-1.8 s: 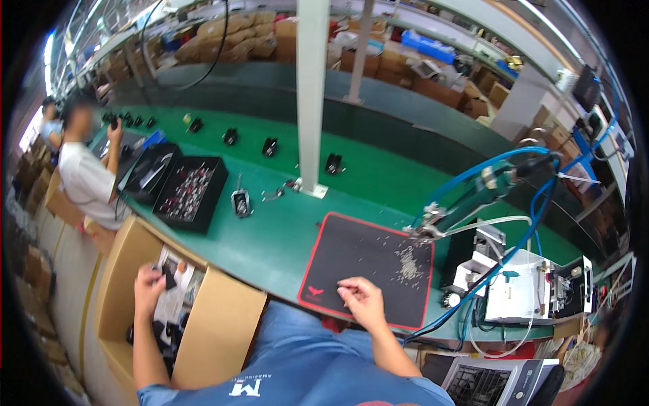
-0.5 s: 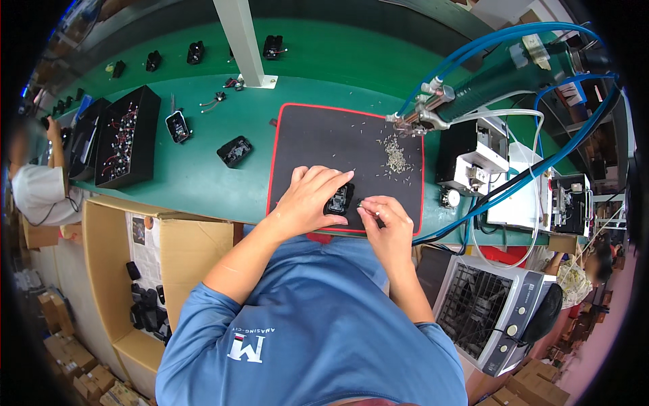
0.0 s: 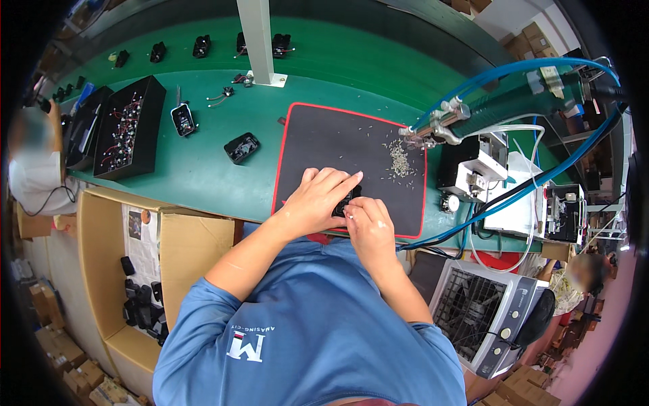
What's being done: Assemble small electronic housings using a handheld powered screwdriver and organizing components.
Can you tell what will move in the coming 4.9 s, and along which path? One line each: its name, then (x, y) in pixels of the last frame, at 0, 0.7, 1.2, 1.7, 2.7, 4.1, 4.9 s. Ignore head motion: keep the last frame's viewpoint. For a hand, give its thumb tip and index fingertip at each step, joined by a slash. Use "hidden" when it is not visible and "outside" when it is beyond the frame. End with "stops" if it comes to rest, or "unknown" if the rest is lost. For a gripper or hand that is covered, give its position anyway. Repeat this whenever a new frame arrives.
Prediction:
green powered screwdriver: (507, 107) (507, 107) (498, 114) (484, 144) (505, 78) (446, 162) (436, 142)
black plastic housing: (347, 200) (346, 196) (344, 190) stops
left hand: (343, 223)/(360, 177) (348, 225)/(363, 172) (348, 217)/(340, 194) (346, 217)/(338, 195) (346, 221)/(338, 190) (346, 218)/(338, 189) (349, 221)/(341, 185)
right hand: (349, 216)/(349, 208) (379, 214)/(382, 193) (532, 134)/(466, 73) (511, 194)/(445, 102) (486, 101)/(514, 92) (468, 206)/(400, 132) (464, 190)/(391, 110)

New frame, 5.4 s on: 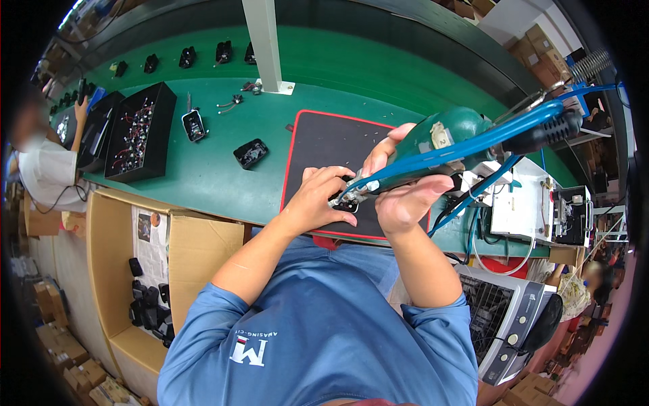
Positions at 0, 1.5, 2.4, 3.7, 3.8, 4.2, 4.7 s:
green powered screwdriver: (431, 150) (506, 124) (506, 124) (506, 124) (506, 124) (506, 124) (499, 108)
black plastic housing: (345, 195) (290, 57) stops
black plastic housing: (250, 153) (254, 167) (331, 186) (340, 197) (346, 197) (341, 190) (353, 192)
small wired component: (248, 86) (250, 88) (355, 205) (341, 203) (344, 204) hidden hidden
left hand: (353, 226)/(349, 190) (289, 170)/(274, 154) (341, 204)/(344, 163) (352, 210)/(364, 177) (360, 208)/(369, 176) (366, 201)/(366, 170) (363, 213)/(359, 192)
right hand: (453, 196)/(388, 126) (261, 100)/(262, 85) (366, 215)/(372, 202) (355, 203)/(353, 197) (361, 201)/(360, 195) (388, 187)/(388, 175) (509, 111)/(493, 82)

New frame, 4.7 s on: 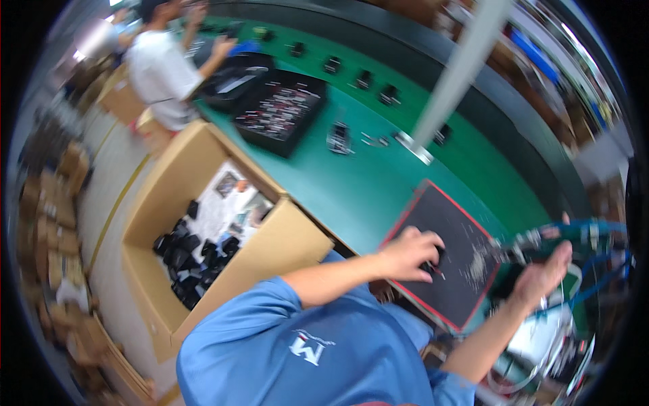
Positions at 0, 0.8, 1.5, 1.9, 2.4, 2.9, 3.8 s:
green powered screwdriver: (563, 239) (521, 260) (553, 266) (517, 248) (550, 250) (540, 269) hidden
black plastic housing: (433, 260) (425, 254) (425, 257) (425, 257) (424, 255) (447, 148) (442, 137)
left hand: (424, 280)/(431, 262) (416, 277)/(431, 254) (414, 280)/(431, 253) (416, 281)/(427, 257) (414, 278)/(438, 242) (439, 161)/(454, 136) (194, 252)/(191, 240)
right hand: (568, 242)/(565, 216) (535, 297)/(506, 224) (573, 319)/(541, 215) (533, 289)/(501, 215) (569, 298)/(543, 213) (552, 288)/(549, 244) (388, 147)/(382, 140)

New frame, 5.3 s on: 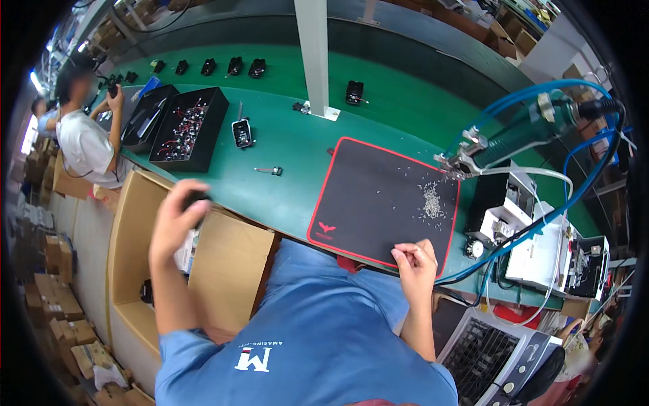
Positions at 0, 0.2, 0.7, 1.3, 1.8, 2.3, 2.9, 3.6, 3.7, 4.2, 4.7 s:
green powered screwdriver: (517, 132) (517, 132) (517, 132) (517, 132) (517, 132) (517, 132) (523, 145) (475, 195) (475, 195) (466, 190) (474, 174)
black plastic housing: hidden hidden (378, 237) (385, 222) (385, 224) (385, 224) (383, 217) stops
black plastic housing: (196, 200) (311, 187) stops
small wired component: (410, 256) (403, 244) (407, 254) (395, 250) (387, 233) (385, 232) hidden hidden hidden hidden hidden
left hand: (199, 208)/(199, 197) (324, 184)/(314, 165) (366, 245)/(394, 218) (372, 257)/(385, 200) (380, 243)/(395, 208) (380, 245)/(398, 209) (381, 240)/(384, 215) (383, 241)/(379, 224) (383, 241)/(379, 224) (382, 241)/(385, 217) (383, 244)/(387, 213)
right hand: (393, 251)/(399, 242) (392, 243)/(395, 235) (394, 254)/(405, 244) (398, 246)/(401, 241) (387, 239)/(389, 234) (389, 237)/(390, 231) (547, 153)/(513, 113) (498, 235)/(444, 163) (497, 236)/(444, 165) (496, 230)/(440, 170) (498, 212)/(435, 146)

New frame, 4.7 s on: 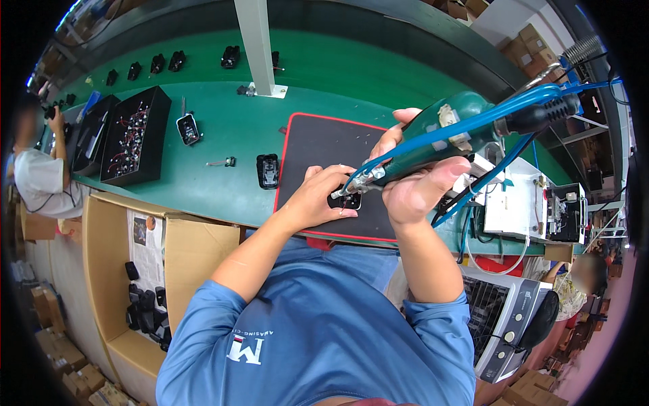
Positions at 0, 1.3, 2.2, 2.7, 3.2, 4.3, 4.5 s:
green powered screwdriver: (438, 134) (477, 154) (505, 123) (505, 123) (505, 123) (505, 123) (496, 130)
black plastic housing: (345, 195) (318, 69) (292, 65) stops
black plastic housing: (268, 171) (268, 171) (275, 172) (279, 172) (342, 202) stops
small wired component: (224, 161) hidden (228, 159) (372, 226) (356, 218) hidden hidden
left hand: (354, 219)/(351, 186) (320, 88)/(328, 55) (277, 231)/(267, 207) (302, 197)/(289, 148) (344, 226)/(355, 184) (346, 224)/(345, 197) (349, 223)/(345, 200)
right hand: (477, 175)/(395, 110) (508, 183)/(465, 122) (238, 166)/(241, 153) (365, 224)/(371, 214) (350, 217)/(352, 211) (490, 172)/(519, 136) (548, 158)/(478, 94)

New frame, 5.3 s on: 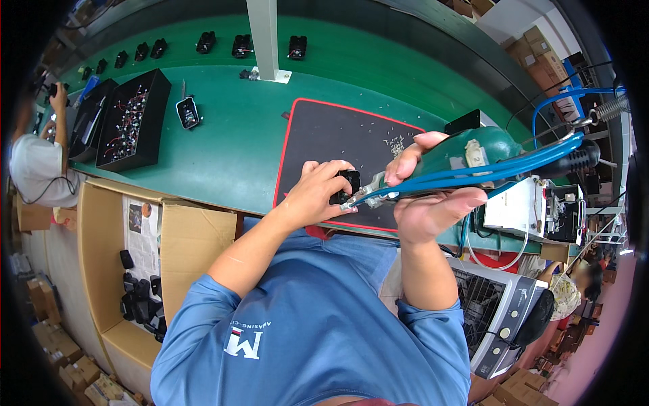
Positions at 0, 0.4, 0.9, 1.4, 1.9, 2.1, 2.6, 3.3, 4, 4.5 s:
green powered screwdriver: (451, 164) (450, 164) (505, 156) (439, 146) (434, 149) (427, 131) (486, 155) (498, 90) hidden hidden
black plastic housing: (345, 187) (344, 186) (344, 189) (344, 191) (342, 190) (344, 189) (336, 58) (244, 57) hidden hidden
left hand: (350, 215)/(347, 193) (349, 212)/(346, 192) (351, 215)/(354, 174) (350, 216)/(354, 177) (349, 214)/(347, 185) (349, 213)/(353, 171) (335, 78)/(340, 43) (149, 251)/(145, 243) (196, 298)/(175, 274) (203, 297)/(189, 281)
right hand: (492, 208)/(416, 131) (490, 209)/(414, 134) (561, 215)/(462, 98) (482, 189)/(402, 116) (468, 191)/(395, 123) (473, 175)/(395, 114) (522, 179)/(478, 116) (170, 160)/(150, 147) (175, 129)/(151, 115) (162, 131)/(150, 125)

